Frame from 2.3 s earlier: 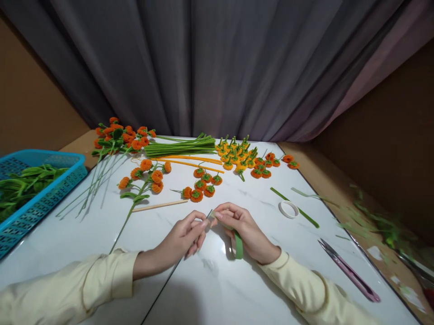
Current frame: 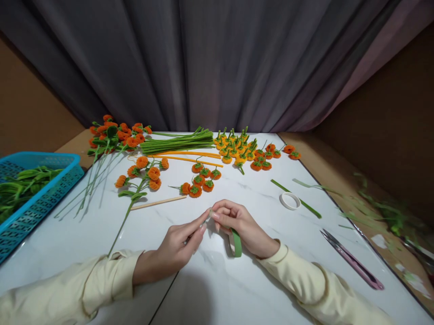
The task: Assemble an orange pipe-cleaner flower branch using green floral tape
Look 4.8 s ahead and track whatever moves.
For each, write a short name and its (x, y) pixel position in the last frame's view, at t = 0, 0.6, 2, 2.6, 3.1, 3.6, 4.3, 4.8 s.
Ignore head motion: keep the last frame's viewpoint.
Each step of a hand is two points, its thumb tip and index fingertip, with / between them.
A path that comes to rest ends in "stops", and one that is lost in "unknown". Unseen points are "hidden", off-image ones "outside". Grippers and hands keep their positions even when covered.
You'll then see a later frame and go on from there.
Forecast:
thin green floral wire stem: (176, 274) (176, 274) (176, 275) (176, 275) (177, 275) (174, 279) (162, 281) (162, 281)
left hand: (203, 228)/(213, 209) (203, 230)/(214, 211) (202, 231)/(214, 211) (203, 230)/(215, 209) (212, 234)/(214, 210) (207, 225)/(213, 208) (209, 219)/(212, 207) (208, 220)/(212, 210)

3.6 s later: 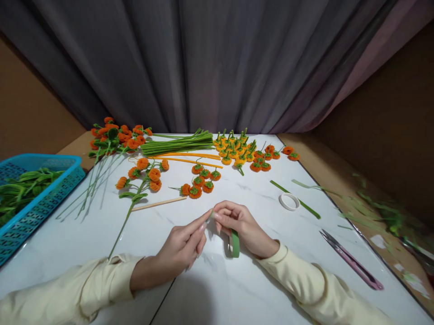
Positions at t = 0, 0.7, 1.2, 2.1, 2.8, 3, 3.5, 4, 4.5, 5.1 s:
thin green floral wire stem: (174, 280) (163, 281) (163, 282) (159, 283) (165, 279) (166, 277) (165, 277) (166, 279) (168, 276) (166, 281)
left hand: (207, 226)/(213, 209) (209, 220)/(212, 208) (208, 221)/(212, 211) (206, 225)/(211, 211) (203, 224)/(212, 210) (208, 223)/(214, 213) (209, 220)/(214, 218) (208, 222)/(211, 222) (219, 225)/(205, 227) (211, 221)/(205, 234)

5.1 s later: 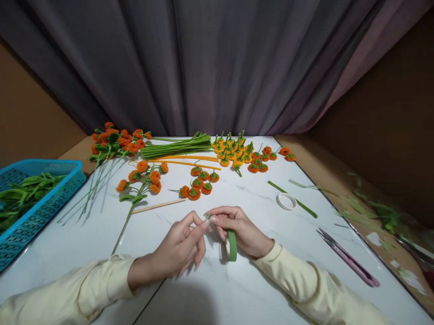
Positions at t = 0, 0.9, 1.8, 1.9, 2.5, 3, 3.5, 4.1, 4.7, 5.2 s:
left hand: (208, 220)/(203, 234) (207, 218)/(206, 218) (203, 227)/(207, 212) (203, 227)/(209, 210) (202, 226)/(213, 207) (201, 224)/(213, 213) (202, 224)/(210, 217) (201, 225)/(209, 212) (202, 223)/(214, 215) (210, 224)/(211, 220)
right hand: (211, 218)/(205, 215) (217, 211)/(213, 204) (213, 211)/(212, 213) stops

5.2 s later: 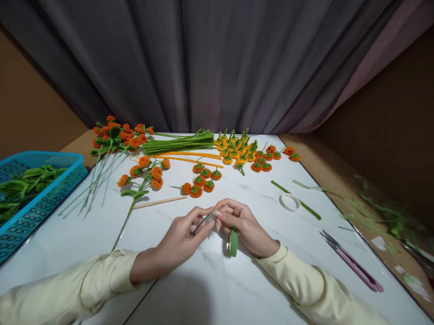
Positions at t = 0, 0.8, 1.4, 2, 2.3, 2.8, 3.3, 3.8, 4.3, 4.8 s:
thin green floral wire stem: (158, 280) (160, 277) (159, 276) (154, 278) (155, 276) (157, 274) (160, 272) (161, 270) (162, 269) (160, 272)
left hand: (212, 222)/(213, 218) (208, 217)/(214, 215) (205, 218)/(213, 212) (205, 219)/(213, 218) (205, 218)/(212, 217) (204, 218)/(213, 213) (205, 218)/(213, 216) (212, 223)/(212, 221) (208, 217)/(213, 223) (214, 222)/(213, 222)

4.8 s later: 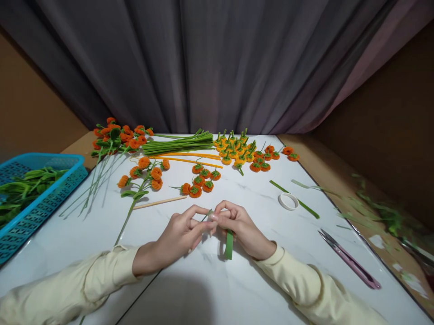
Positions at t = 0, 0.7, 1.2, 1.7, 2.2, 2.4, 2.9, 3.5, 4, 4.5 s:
left hand: (213, 221)/(212, 221) (206, 221)/(212, 201) (205, 219)/(213, 211) (206, 220)/(214, 214) (204, 220)/(215, 215) (203, 221)/(214, 214) (205, 220)/(211, 203) (204, 220)/(215, 207) (204, 222)/(216, 205) (205, 219)/(213, 209)
right hand: (211, 214)/(217, 218) (213, 211)/(215, 218) (214, 210)/(215, 216) (213, 211)/(214, 217) (213, 212)/(211, 215) stops

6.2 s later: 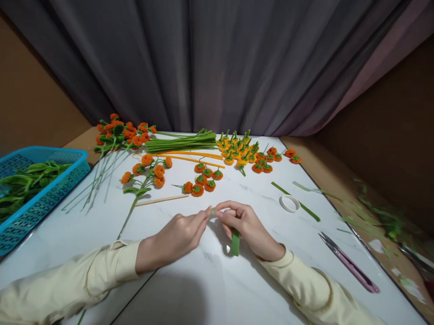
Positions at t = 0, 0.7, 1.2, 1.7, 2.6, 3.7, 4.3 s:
thin green floral wire stem: (157, 270) (159, 268) (163, 267) (159, 266) (151, 264) (136, 269) (131, 273)
left hand: (200, 222)/(212, 212) (206, 219)/(217, 210) (206, 216)/(215, 211) (213, 220)/(217, 214) (212, 212)/(216, 222) (209, 211)/(210, 222) (207, 208)/(209, 218)
right hand: (215, 211)/(214, 215) (215, 210)/(215, 211) (215, 209)/(218, 207) (215, 210)/(218, 207) (214, 210)/(220, 208) (216, 210)/(218, 209) (217, 209)/(216, 215)

